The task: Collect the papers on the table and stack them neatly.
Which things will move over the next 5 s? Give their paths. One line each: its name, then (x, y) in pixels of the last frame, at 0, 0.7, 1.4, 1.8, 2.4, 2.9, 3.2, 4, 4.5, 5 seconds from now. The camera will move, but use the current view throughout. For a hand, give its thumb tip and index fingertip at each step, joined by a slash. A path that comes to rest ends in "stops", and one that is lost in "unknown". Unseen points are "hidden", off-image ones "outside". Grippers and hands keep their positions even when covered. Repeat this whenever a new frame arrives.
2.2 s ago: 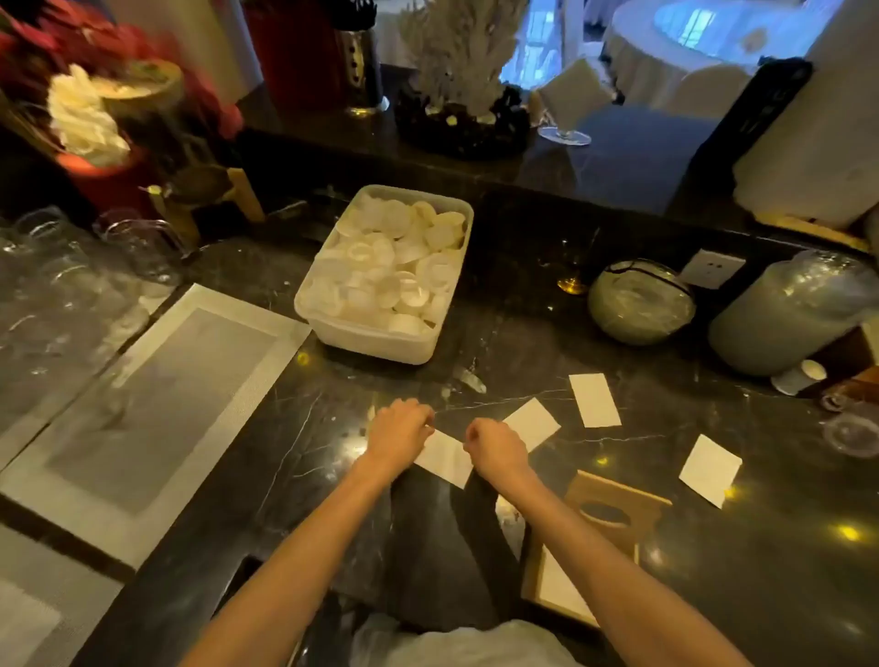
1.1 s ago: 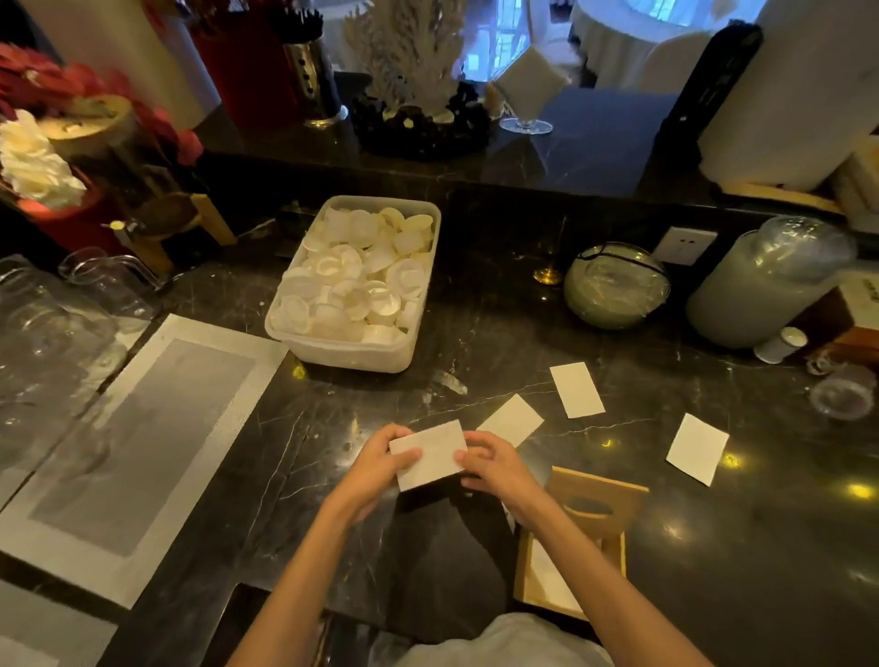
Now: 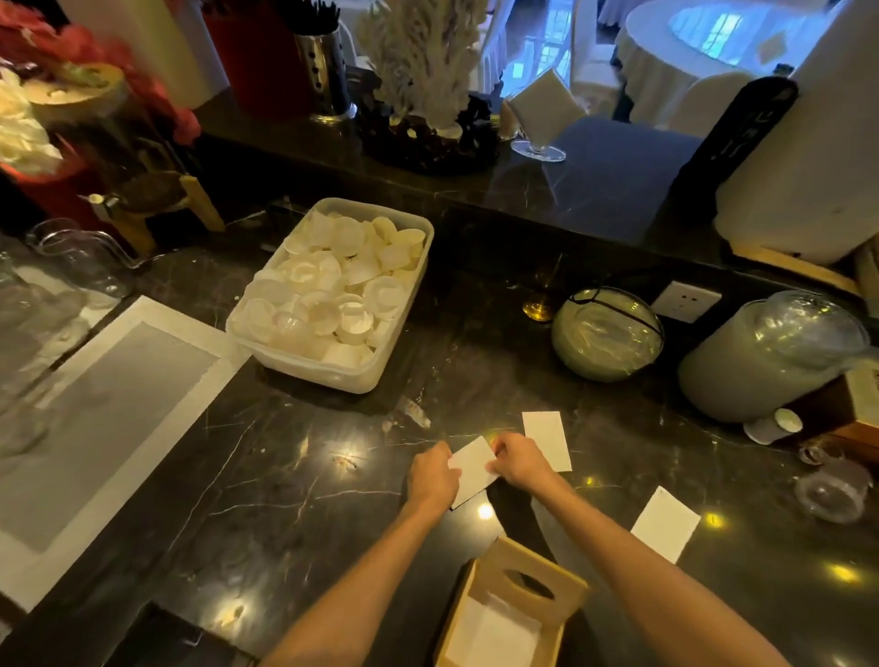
white folded paper napkin: (472, 469) (471, 473) (550, 437) (552, 441) (556, 447) (670, 495) (671, 527) (652, 529) (623, 454) (570, 464)
left hand: (457, 469)/(449, 462) (455, 469)/(449, 459) (539, 415)/(544, 410) (545, 417)/(550, 409) (545, 427)/(553, 423) (657, 484)/(651, 469) (656, 510)/(653, 498) (648, 512)/(639, 496) (603, 443)/(602, 424) (555, 460)/(564, 458)
right hand: (492, 463)/(492, 456) (491, 461)/(490, 457) (562, 446)/(567, 442) (554, 454)/(566, 451) (559, 457)/(574, 444) (675, 507)/(683, 506) (672, 537)/(684, 536) (650, 538)/(666, 532) (613, 472)/(609, 462) (583, 478)/(586, 460)

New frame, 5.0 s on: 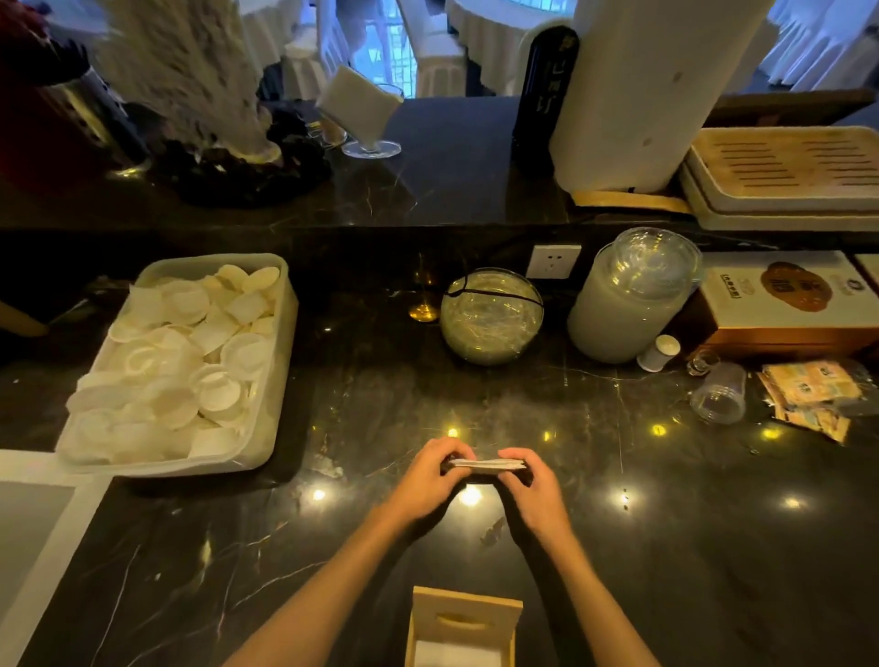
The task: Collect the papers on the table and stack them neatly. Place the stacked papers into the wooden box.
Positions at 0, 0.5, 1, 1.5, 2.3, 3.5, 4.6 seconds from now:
white folded paper napkin: (485, 465) (480, 470) (480, 473) (479, 482) (518, 650) outside outside
left hand: (469, 467)/(476, 462) (462, 479)/(475, 464) (469, 481)/(488, 465) (461, 476)/(469, 465) (493, 613)/(508, 558) outside/(406, 657) outside/(407, 661)
right hand: (501, 473)/(497, 456) (497, 488)/(497, 440) (496, 480)/(488, 460) (505, 484)/(497, 466) (522, 659)/(509, 626) outside/(441, 640) outside/(438, 647)

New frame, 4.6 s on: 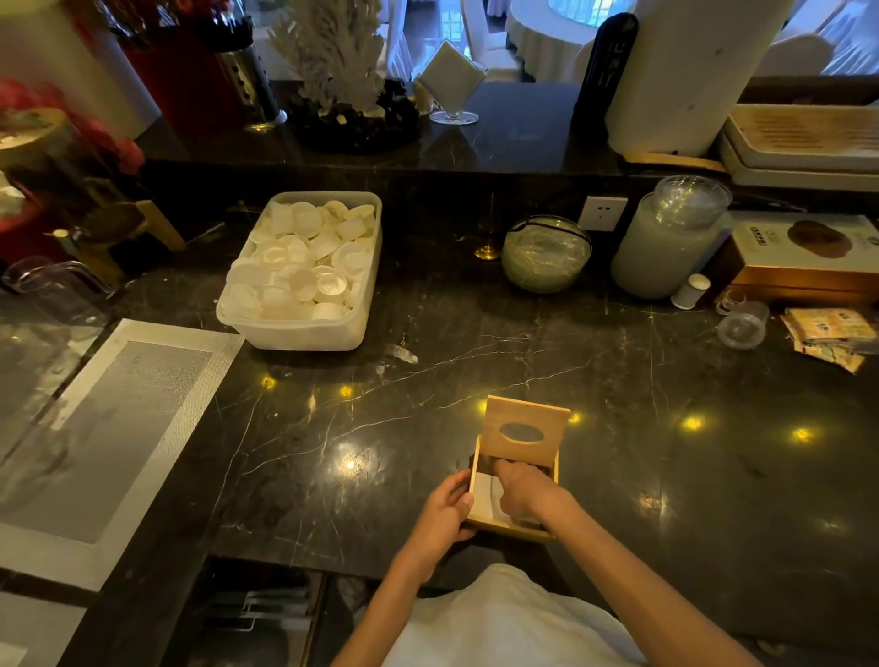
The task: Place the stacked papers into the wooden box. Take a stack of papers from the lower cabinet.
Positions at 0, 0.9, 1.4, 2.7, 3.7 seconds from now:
white folded paper napkin: (490, 499) (482, 497) (491, 502) (495, 396) (495, 396)
wooden tissue box with hinged lid: (516, 477) (514, 474) (514, 473) (497, 381) (496, 380)
left hand: (468, 498)/(472, 471) (469, 499)/(475, 476) (470, 497)/(467, 468) (464, 355)/(495, 366) (456, 463)/(439, 425)
right hand: (509, 500)/(493, 477) (482, 499)/(488, 473) (497, 485)/(488, 471) (550, 355)/(515, 364) (517, 457)/(515, 458)

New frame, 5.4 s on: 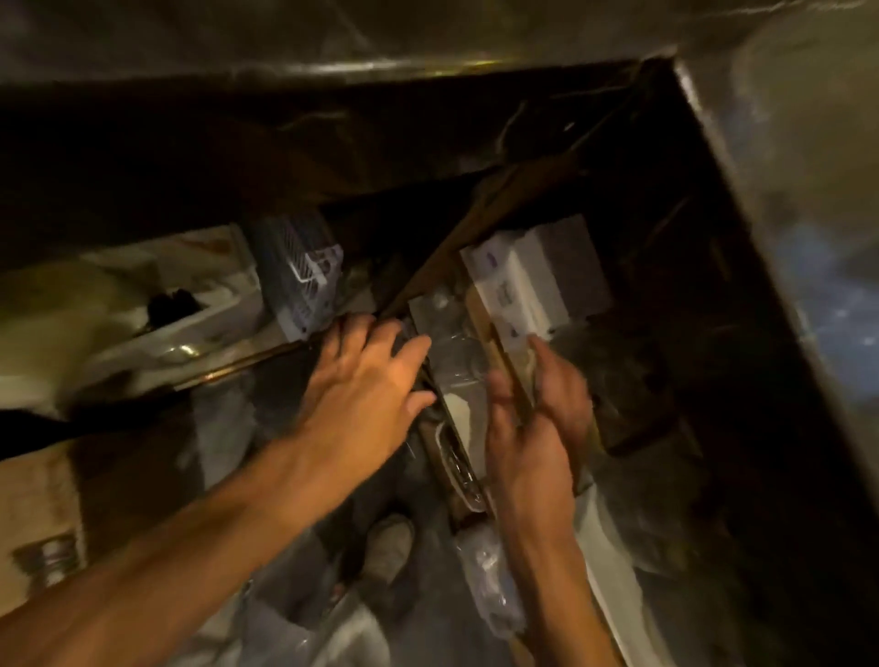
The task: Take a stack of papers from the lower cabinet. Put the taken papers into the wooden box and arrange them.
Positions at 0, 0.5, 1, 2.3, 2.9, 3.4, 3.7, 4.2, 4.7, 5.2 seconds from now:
thick stack of white napkins: hidden hidden (439, 383) hidden outside outside outside outside outside outside
left hand: (424, 402)/(412, 348) (551, 269)/(504, 263) (451, 383)/(429, 363) unknown

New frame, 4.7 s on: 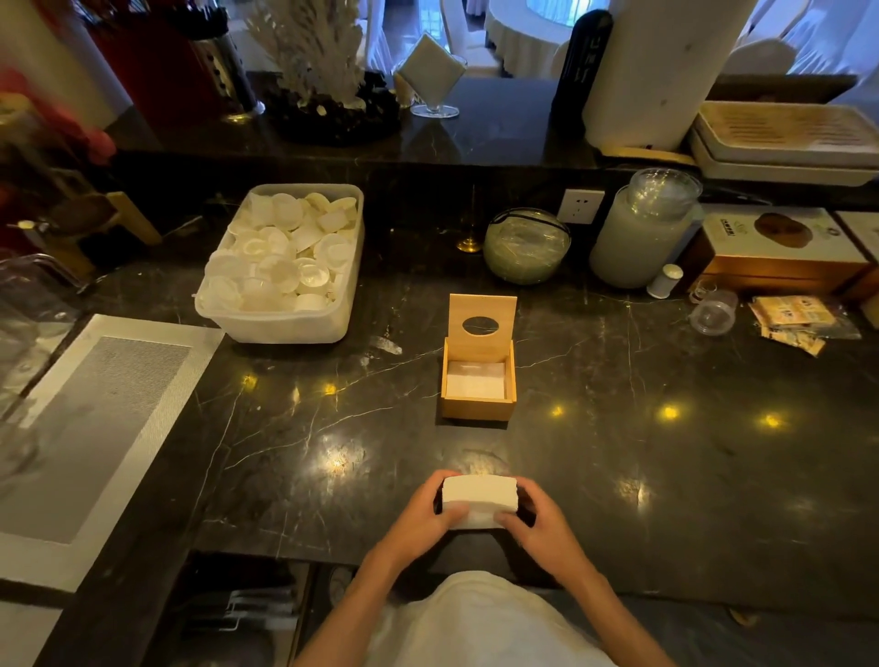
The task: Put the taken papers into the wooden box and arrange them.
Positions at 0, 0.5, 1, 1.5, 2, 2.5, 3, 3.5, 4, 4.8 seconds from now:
wooden tissue box with hinged lid: (479, 367) (479, 367) (479, 367) (479, 371) (506, 439) stops
thick stack of white napkins: (479, 499) (479, 492) (497, 448) (534, 372) (579, 461) (581, 428) (505, 439) (503, 457) stops
left hand: (468, 506)/(467, 479) (462, 472)/(463, 472) (489, 411)/(490, 414) (447, 383)/(444, 363) (463, 455)/(463, 428) stops
right hand: (496, 515)/(500, 482) (497, 495)/(497, 480) (493, 454)/(490, 428) (538, 368)/(532, 360) (590, 454)/(575, 443) (580, 426)/(573, 418) (499, 436)/(486, 418) (499, 451)/(490, 438) (492, 453)/(494, 442) (508, 450)/(495, 436)

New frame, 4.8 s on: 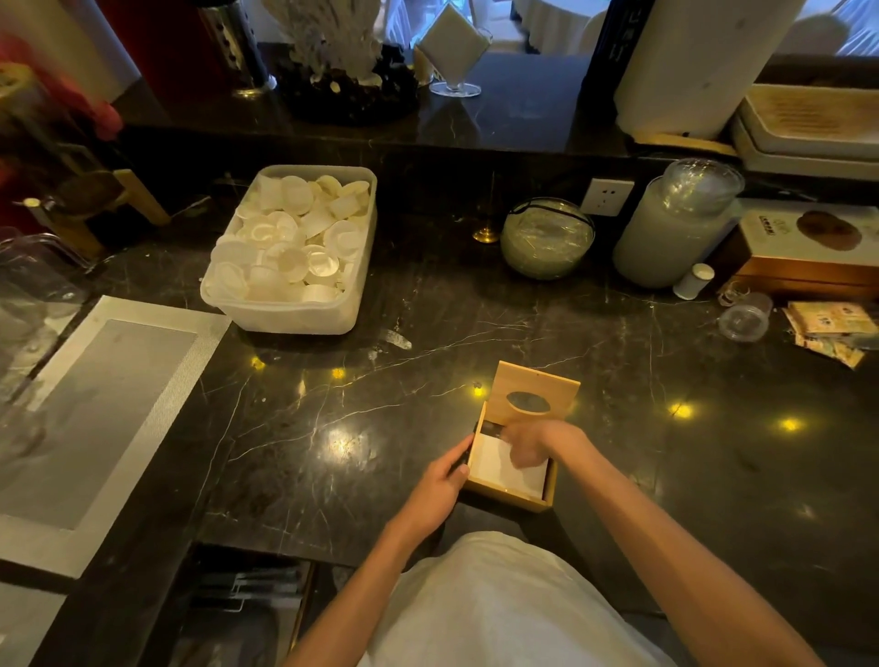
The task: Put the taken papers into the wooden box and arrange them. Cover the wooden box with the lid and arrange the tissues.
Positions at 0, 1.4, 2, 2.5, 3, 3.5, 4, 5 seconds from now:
wooden tissue box with hinged lid: (518, 447) (517, 450) (518, 451) (518, 449) (517, 450) (518, 452) (504, 428) (502, 437)
thick stack of white napkins: (508, 466) (526, 460) (527, 448) (526, 456) (532, 473) (531, 438) stops
left hand: (469, 462)/(476, 430) (489, 480)/(495, 449) (492, 483)/(488, 459) (490, 483)/(490, 454) (494, 481)/(510, 446) (469, 432)/(488, 426) (465, 408)/(494, 414) (479, 453)/(484, 434)
right hand: (518, 457)/(505, 441) (534, 488)/(535, 451) (531, 487)/(536, 454) (528, 493)/(526, 446) (525, 485)/(518, 441) (589, 445)/(563, 436) (562, 417)/(534, 412) (531, 452)/(521, 435)

